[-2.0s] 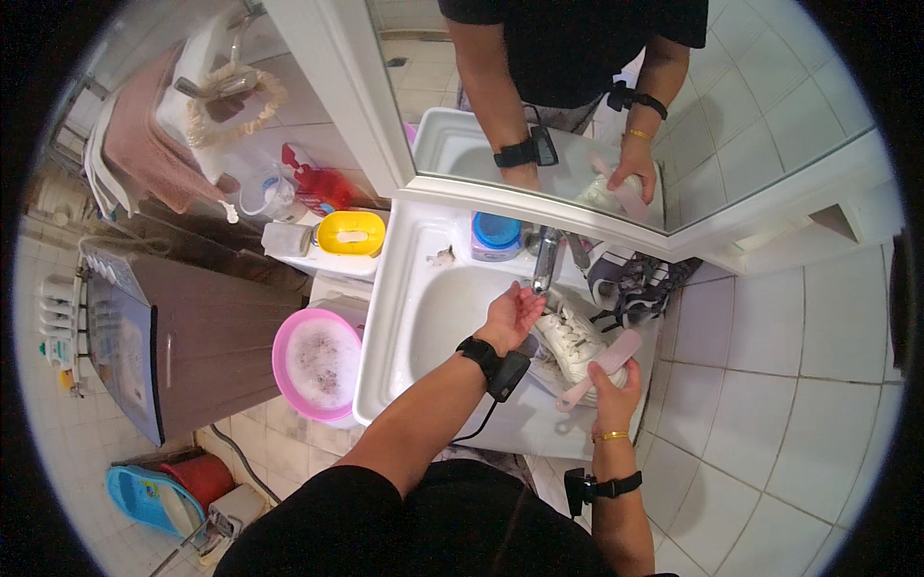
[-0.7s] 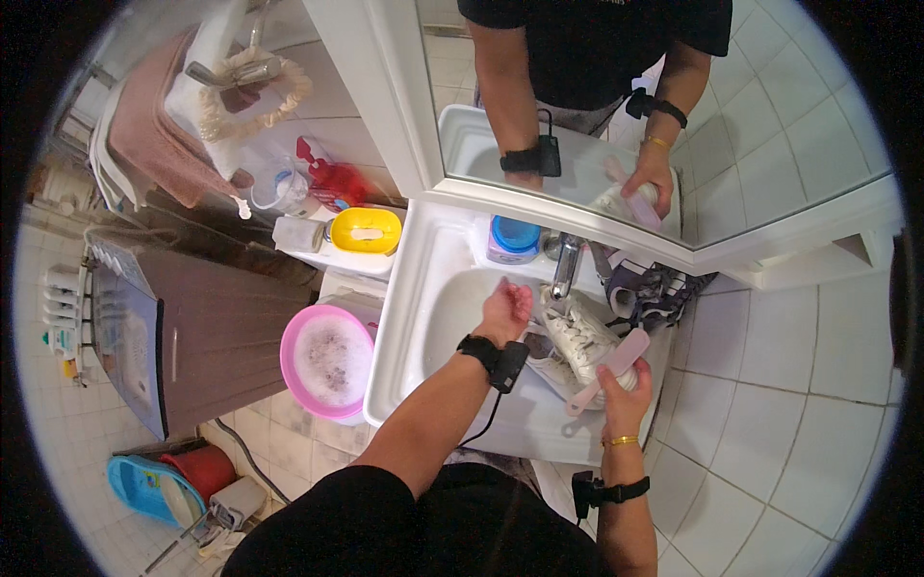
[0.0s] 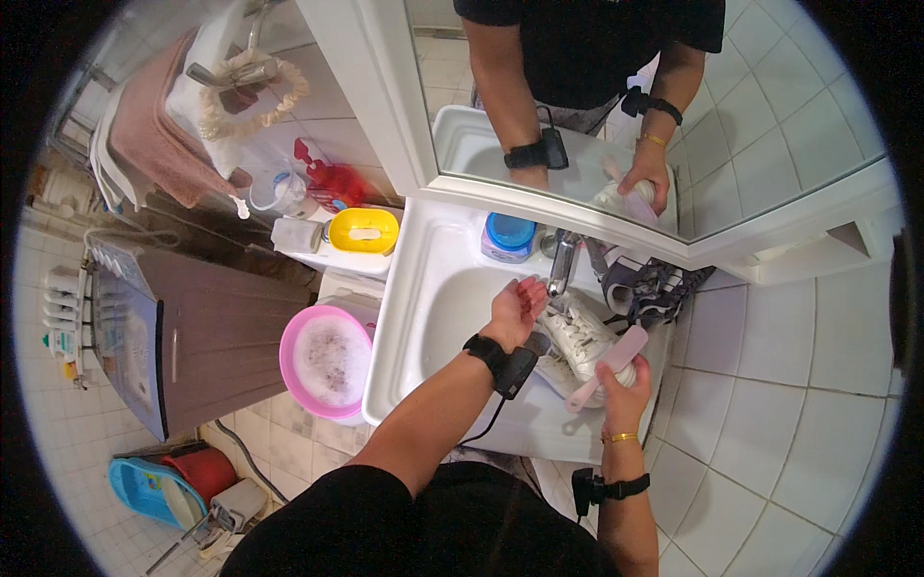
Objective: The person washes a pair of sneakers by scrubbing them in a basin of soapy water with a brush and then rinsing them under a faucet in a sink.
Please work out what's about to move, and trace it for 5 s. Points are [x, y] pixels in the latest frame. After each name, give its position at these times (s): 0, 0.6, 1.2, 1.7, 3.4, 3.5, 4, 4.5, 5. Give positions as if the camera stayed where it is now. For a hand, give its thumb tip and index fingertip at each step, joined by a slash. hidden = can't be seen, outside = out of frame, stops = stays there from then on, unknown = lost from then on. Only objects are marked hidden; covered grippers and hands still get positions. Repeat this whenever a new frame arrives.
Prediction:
white sneaker with black sole: [580, 336] [582, 334] [580, 332] [553, 327] [529, 313] [533, 317] [537, 331] [522, 315] [528, 310]
pink scrub brush: [611, 364] [610, 364] [594, 350] [587, 347] [543, 315] [542, 310] [526, 304] [544, 314] [549, 317]
left hand: [512, 280]/[534, 280] [472, 270]/[479, 277] [564, 345]/[563, 330] [566, 373]/[567, 336] [539, 341]/[557, 322] [531, 331]/[548, 312] [523, 315]/[530, 306] [522, 325]/[536, 301] [535, 349]/[553, 325]
right hand: [602, 366]/[627, 351] [600, 367]/[626, 354] [589, 350]/[613, 339] [578, 349]/[594, 337] [545, 344]/[584, 307] [546, 346]/[585, 305] [544, 350]/[583, 309] [553, 337]/[566, 319] [548, 341]/[572, 308]

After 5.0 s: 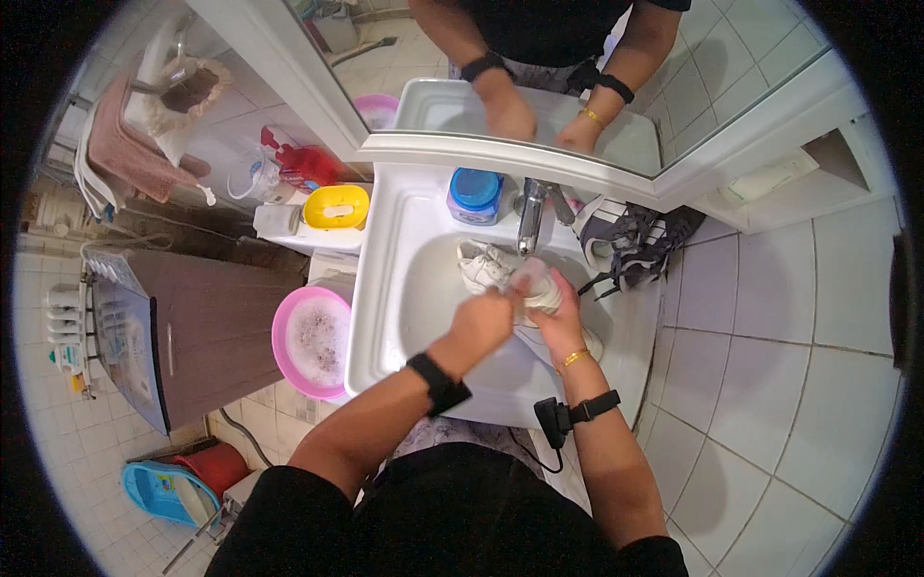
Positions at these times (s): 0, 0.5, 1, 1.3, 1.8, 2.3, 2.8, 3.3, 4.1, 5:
pink scrub brush: [524, 281] [497, 270] [531, 286] [526, 293] [546, 270] [526, 296] [518, 282] [489, 271] [486, 275] [518, 302]
left hand: [511, 315]/[529, 289] [491, 300]/[506, 269] [509, 315]/[527, 280] [503, 317]/[525, 286] [521, 315]/[546, 285] [511, 324]/[535, 293] [500, 314]/[524, 283] [470, 302]/[493, 265] [471, 308]/[486, 274] [498, 333]/[522, 303]
right hand: [526, 307]/[551, 272] [534, 284]/[557, 267] [562, 269]/[557, 258] [563, 272]/[557, 261] [568, 264]/[555, 267] [560, 283]/[553, 276] [548, 276]/[556, 270] [533, 274]/[551, 271] [529, 324]/[553, 276] [542, 297]/[551, 302]

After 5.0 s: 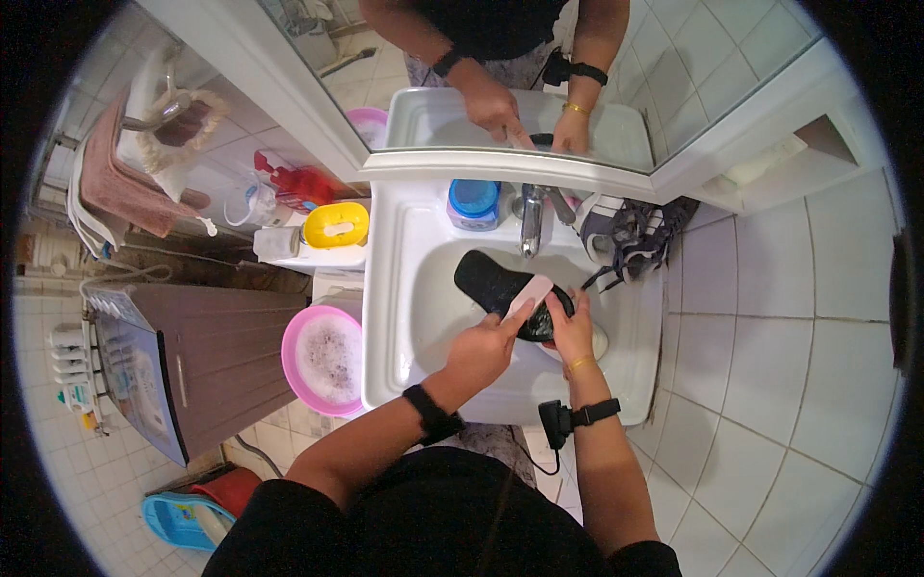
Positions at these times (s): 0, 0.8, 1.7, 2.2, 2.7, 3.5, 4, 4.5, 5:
white sneaker with black sole: [505, 291] [518, 284] [521, 282] [516, 285] [517, 283] [529, 293] [528, 301] stops
pink scrub brush: [527, 300] [551, 294] [557, 290] [539, 302] [536, 302] [529, 297] [523, 297] [499, 271] [502, 284]
left hand: [509, 332]/[531, 301] [528, 328]/[552, 292] [540, 327]/[561, 289] [524, 335]/[543, 301] [520, 342]/[542, 304] [510, 313]/[525, 284] [514, 333]/[519, 294] [505, 306]/[492, 267] [515, 316]/[500, 281]
right hand: [549, 293]/[558, 297] [571, 282]/[575, 277] [570, 282]/[575, 265] [569, 303]/[580, 274] [544, 319]/[560, 261] [544, 333]/[572, 299] [539, 330]/[562, 297] [543, 316]/[555, 304] [548, 312]/[559, 305]

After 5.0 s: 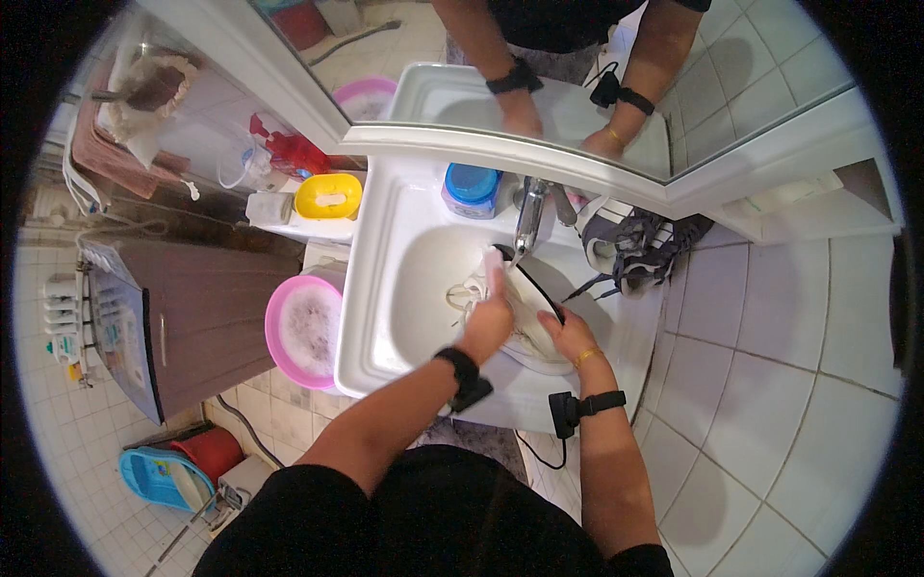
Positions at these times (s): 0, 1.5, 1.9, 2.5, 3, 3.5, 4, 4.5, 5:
white sneaker with black sole: [523, 300] [512, 298] [515, 300] [518, 306] [513, 301] [515, 301] [525, 303] [501, 287] [503, 284]
pink scrub brush: [494, 276] [485, 267] [495, 272] [513, 294] [499, 275] [500, 260] [494, 263] [487, 266] [471, 265]
left hand: [504, 311]/[492, 272] [494, 297]/[485, 263] [496, 304]/[494, 269] [503, 321]/[520, 287] [489, 286]/[501, 279] [485, 269]/[488, 268] [520, 258]/[507, 267] [484, 270]/[486, 257] [465, 276]/[471, 267]
right hand: [538, 311]/[551, 305] [528, 305]/[539, 291] [536, 304]/[541, 294] [534, 313]/[545, 298] [523, 315]/[532, 296] [511, 324]/[534, 304] [529, 307]/[553, 310] [516, 311]/[511, 277] [516, 307]/[534, 276]

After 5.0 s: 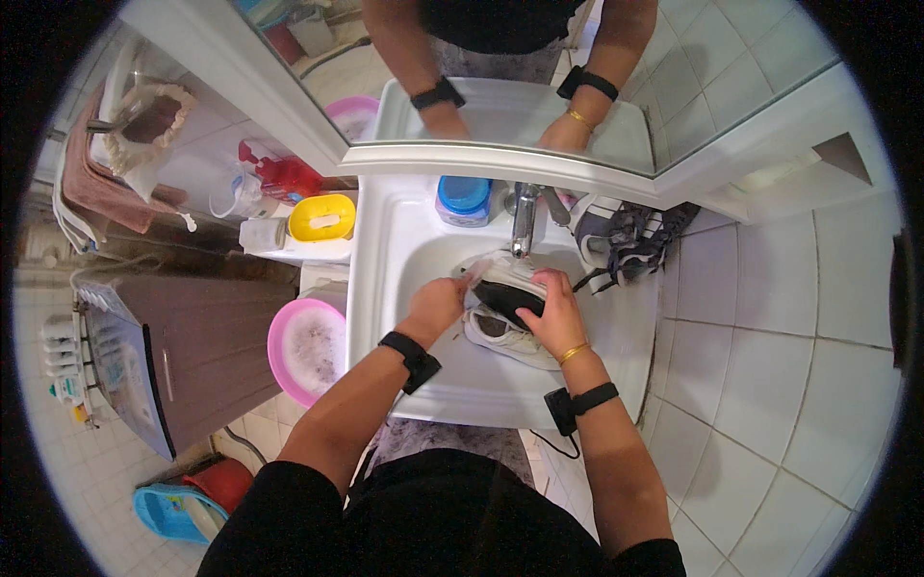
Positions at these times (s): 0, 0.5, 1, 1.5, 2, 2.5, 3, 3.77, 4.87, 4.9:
pink scrub brush: [474, 274] [498, 271] [498, 272] [485, 268] [520, 278] [519, 282] [496, 256] [506, 255] hidden hidden
left hand: [468, 285]/[473, 276] [490, 283]/[496, 275] [484, 288]/[494, 273] [478, 280]/[484, 268] [504, 293]/[515, 276] [506, 296]/[518, 281] [488, 267]/[481, 261] [522, 273]/[519, 272] [496, 285]/[494, 280] [500, 288]/[499, 285]
right hand: [522, 311]/[536, 279] [536, 301]/[570, 294] [518, 313]/[540, 286] [501, 316]/[531, 269] [515, 317]/[562, 258] [515, 330]/[555, 256] [531, 349]/[541, 296] [519, 280]/[536, 274] [514, 280]/[524, 276] [513, 279]/[524, 275]

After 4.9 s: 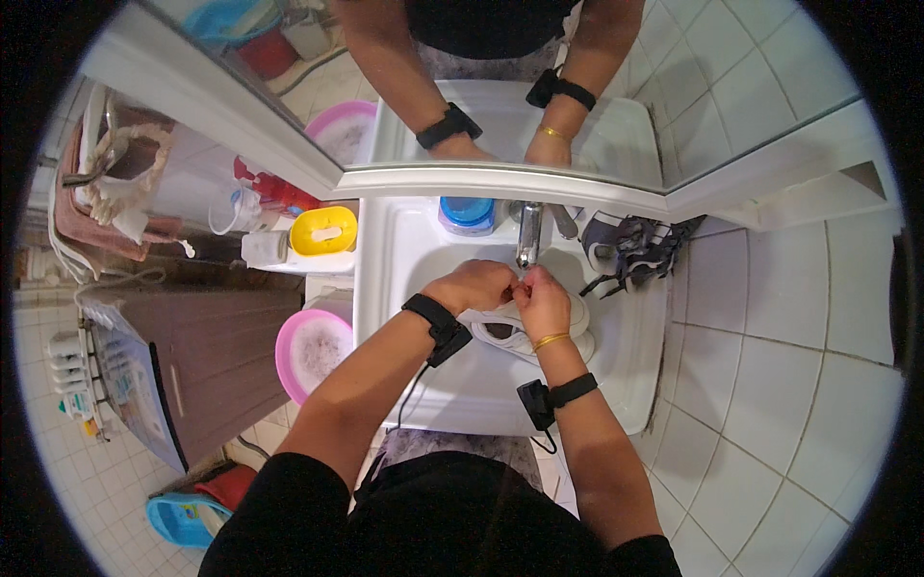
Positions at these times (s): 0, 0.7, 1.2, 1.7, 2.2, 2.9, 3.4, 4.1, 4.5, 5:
left hand: [504, 296]/[503, 292] [510, 293]/[513, 289] [508, 292]/[499, 280] [485, 275]/[467, 268] [511, 293]/[498, 283] [488, 276]/[468, 272] [514, 288]/[504, 286] [502, 288]/[488, 284] [508, 288]/[493, 288] [518, 301]/[502, 298]

